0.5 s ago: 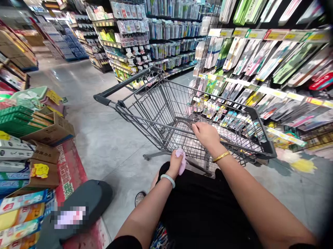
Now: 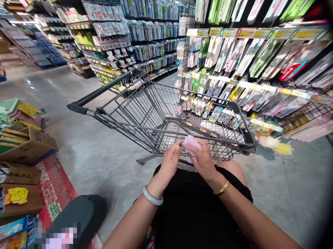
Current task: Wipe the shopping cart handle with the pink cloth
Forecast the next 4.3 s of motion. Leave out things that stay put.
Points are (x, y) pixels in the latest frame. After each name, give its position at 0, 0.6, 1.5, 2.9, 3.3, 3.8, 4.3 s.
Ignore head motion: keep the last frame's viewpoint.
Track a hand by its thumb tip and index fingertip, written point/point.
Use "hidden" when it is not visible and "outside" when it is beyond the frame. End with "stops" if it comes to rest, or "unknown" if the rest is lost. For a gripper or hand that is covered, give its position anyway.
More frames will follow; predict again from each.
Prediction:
black wire shopping cart: (172, 121) (172, 119) (167, 116) (171, 113) (174, 114) stops
pink cloth: (191, 145) (201, 147) (213, 146) (216, 157) (220, 159) (230, 156) hidden
left hand: (177, 145)/(183, 142) (202, 138)/(199, 136) (201, 138)/(196, 139) (236, 143)/(212, 143) stops
right hand: (190, 152)/(185, 146) (201, 153)/(195, 151) (216, 153)/(208, 151) (219, 151)/(218, 150) (221, 155)/(222, 156) (235, 154)/(236, 152) unknown

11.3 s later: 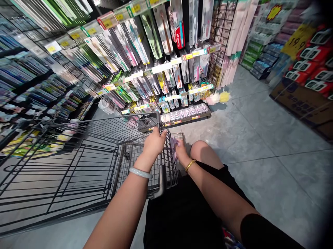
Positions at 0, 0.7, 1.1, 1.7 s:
black wire shopping cart: (91, 169) (88, 170) (83, 172) (80, 170)
pink cloth: (175, 147) (171, 149) (173, 160) (172, 171)
right hand: (172, 141)/(171, 138) (170, 142)/(170, 139) (173, 153)/(172, 150) (170, 164)/(169, 161)

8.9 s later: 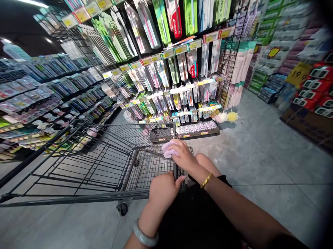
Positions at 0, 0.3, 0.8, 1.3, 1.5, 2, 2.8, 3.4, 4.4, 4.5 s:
black wire shopping cart: (109, 160) (106, 171) (114, 174) (114, 178) (117, 179) (107, 188) (112, 178) (109, 178) (110, 182) (109, 183)
pink cloth: (169, 149) (167, 141) (166, 156) (161, 163) (157, 171) (135, 200) (149, 200) (150, 211) (151, 192) (143, 182)
left hand: (182, 175)/(172, 178) (179, 179)/(172, 182) (172, 193)/(164, 195) (155, 210)/(148, 211) (144, 220)/(137, 220) (128, 214)/(130, 216) (137, 202)/(136, 209) (136, 202)/(136, 209) (134, 203)/(134, 210) (133, 205)/(133, 212)
right hand: (174, 154)/(168, 150) (170, 143)/(168, 143) (167, 157)/(167, 156) (163, 163)/(165, 163) (158, 171)/(160, 171) (142, 199)/(138, 194) (155, 208)/(146, 208) (149, 226)/(143, 231) (158, 193)/(150, 192) (154, 187)/(143, 185)

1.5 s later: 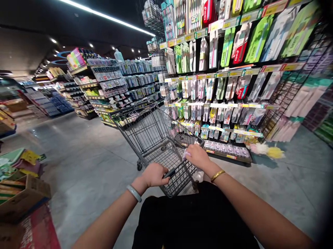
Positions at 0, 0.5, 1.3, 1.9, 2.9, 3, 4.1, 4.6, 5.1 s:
black wire shopping cart: (160, 145) (154, 147) (158, 144) (156, 143) (156, 145) (154, 145) (146, 154) (142, 155) (144, 152)
pink cloth: (186, 154) (167, 164) (173, 172) (169, 182) (179, 165) (177, 155) (173, 165) (179, 189) (178, 186)
left hand: (170, 179)/(163, 178) (164, 167)/(160, 172) (168, 165)/(163, 172) (168, 165)/(163, 172) (167, 165)/(162, 172) (166, 165)/(161, 172) (143, 175)/(140, 186) (172, 170)/(167, 180) (171, 172)/(167, 182)
right hand: (188, 154)/(188, 156) (172, 165)/(169, 161) (176, 179)/(170, 176) (166, 191)/(161, 191) (183, 169)/(178, 164) (183, 162)/(176, 156) (181, 165)/(174, 165) (181, 175)/(178, 173) (180, 179)/(176, 176)

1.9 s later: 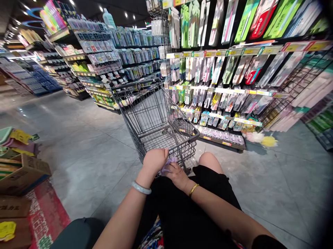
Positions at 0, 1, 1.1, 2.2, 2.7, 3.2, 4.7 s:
black wire shopping cart: (156, 127) (156, 129) (155, 129) (146, 137) (141, 138) (144, 136) (148, 139)
pink cloth: (169, 165) (180, 150) (179, 140) (175, 150) (179, 172) (178, 169) (175, 147)
left hand: (169, 150)/(163, 156) (168, 149)/(162, 156) (166, 150)/(161, 156) (142, 158)/(139, 169) (174, 154)/(167, 164) (171, 156)/(167, 166) (180, 155)/(169, 144)
right hand: (165, 173)/(160, 173) (184, 154)/(180, 149) (185, 147)/(178, 141) (183, 150)/(176, 150) (181, 160)/(178, 158) (180, 163)/(177, 160) (176, 155)/(174, 147)

